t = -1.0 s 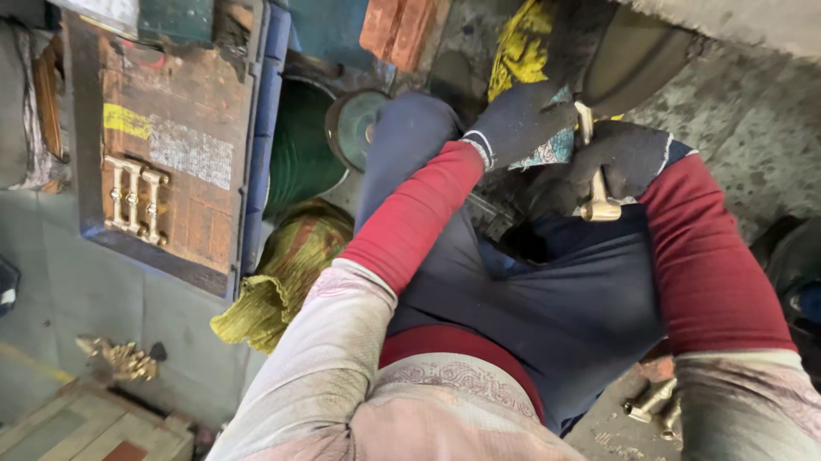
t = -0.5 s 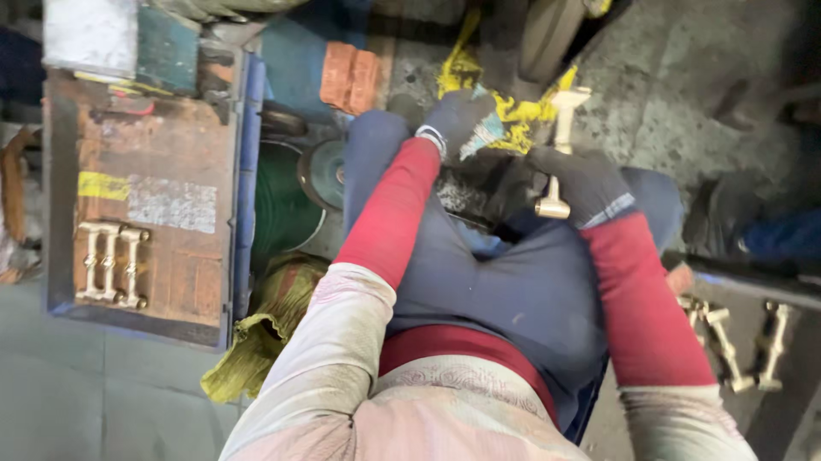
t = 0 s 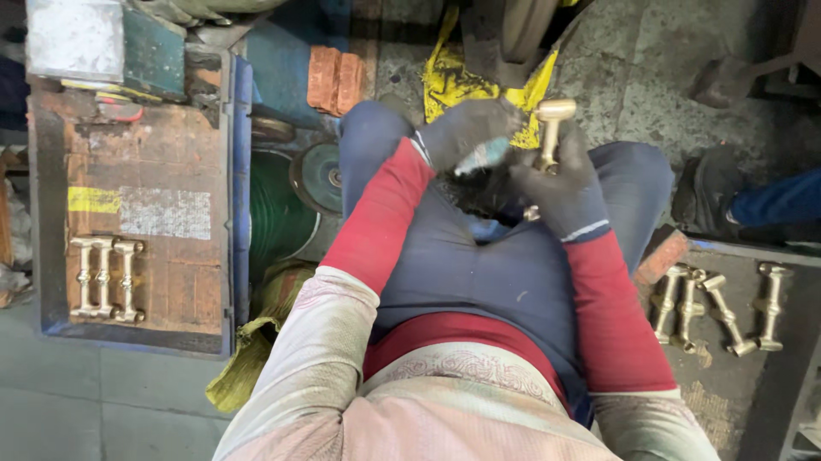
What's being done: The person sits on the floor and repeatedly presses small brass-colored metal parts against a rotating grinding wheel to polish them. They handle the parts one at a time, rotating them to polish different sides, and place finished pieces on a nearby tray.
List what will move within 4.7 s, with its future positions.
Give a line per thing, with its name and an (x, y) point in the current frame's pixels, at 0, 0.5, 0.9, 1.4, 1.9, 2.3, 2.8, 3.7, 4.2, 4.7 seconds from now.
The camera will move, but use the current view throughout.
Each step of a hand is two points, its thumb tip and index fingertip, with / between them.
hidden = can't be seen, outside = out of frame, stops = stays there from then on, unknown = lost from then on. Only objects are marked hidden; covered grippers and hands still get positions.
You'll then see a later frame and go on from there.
brass handle: (545, 156) (517, 139) (506, 115) (504, 134) (516, 123) (531, 146) (552, 156) (533, 111) (525, 111) (514, 124)
blue and white patterned rag: (485, 155) (501, 160) (502, 136) (493, 152) (498, 156) (505, 179) (497, 154) (508, 144) (503, 132) (503, 126)
reddish polishing compound bar: (663, 256) (693, 225) (714, 204) (504, 123) (771, 174) (728, 214) (666, 270) hidden hidden hidden
left hand: (507, 131)/(519, 121) (530, 132)/(521, 123) (519, 107)/(502, 93) (503, 108)/(499, 107) (522, 133)/(518, 106) (537, 150)/(547, 135) (511, 108)/(537, 101) (510, 112)/(512, 116) (505, 99)/(504, 106) (506, 90)/(504, 100)
right hand: (522, 163)/(545, 123) (618, 173)/(659, 150) (683, 209)/(698, 193) (518, 113)/(504, 111) (726, 184)/(806, 172) (656, 199)/(724, 185) (533, 164)/(543, 111) (538, 118)/(546, 102) (522, 131)/(517, 116) (495, 149)/(488, 133)

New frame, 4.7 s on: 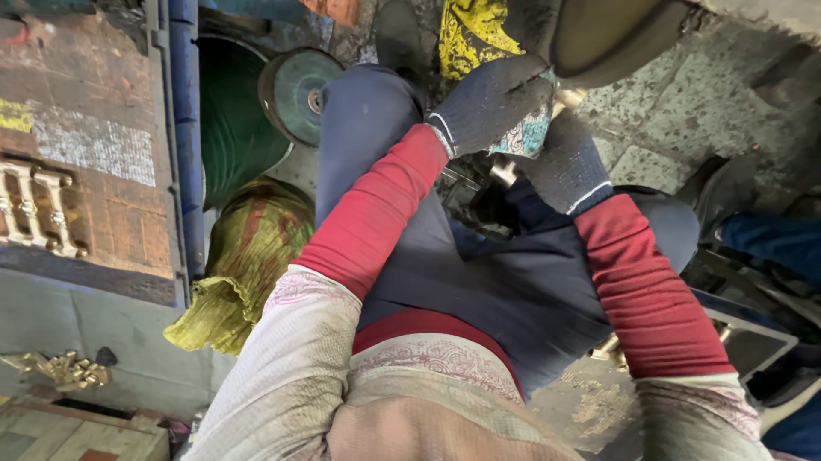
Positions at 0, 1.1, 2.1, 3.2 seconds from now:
brass handle: (541, 128) (522, 131) (539, 164) (554, 111)
blue and white patterned rag: (527, 132) (506, 111) (498, 168) (516, 153)
left hand: (544, 88)/(538, 96) (527, 82)/(532, 98) (531, 140)/(546, 128) (534, 118)/(529, 110)
right hand: (511, 150)/(508, 126) (531, 107)/(513, 112) (510, 187)/(526, 159) (536, 125)/(538, 104)

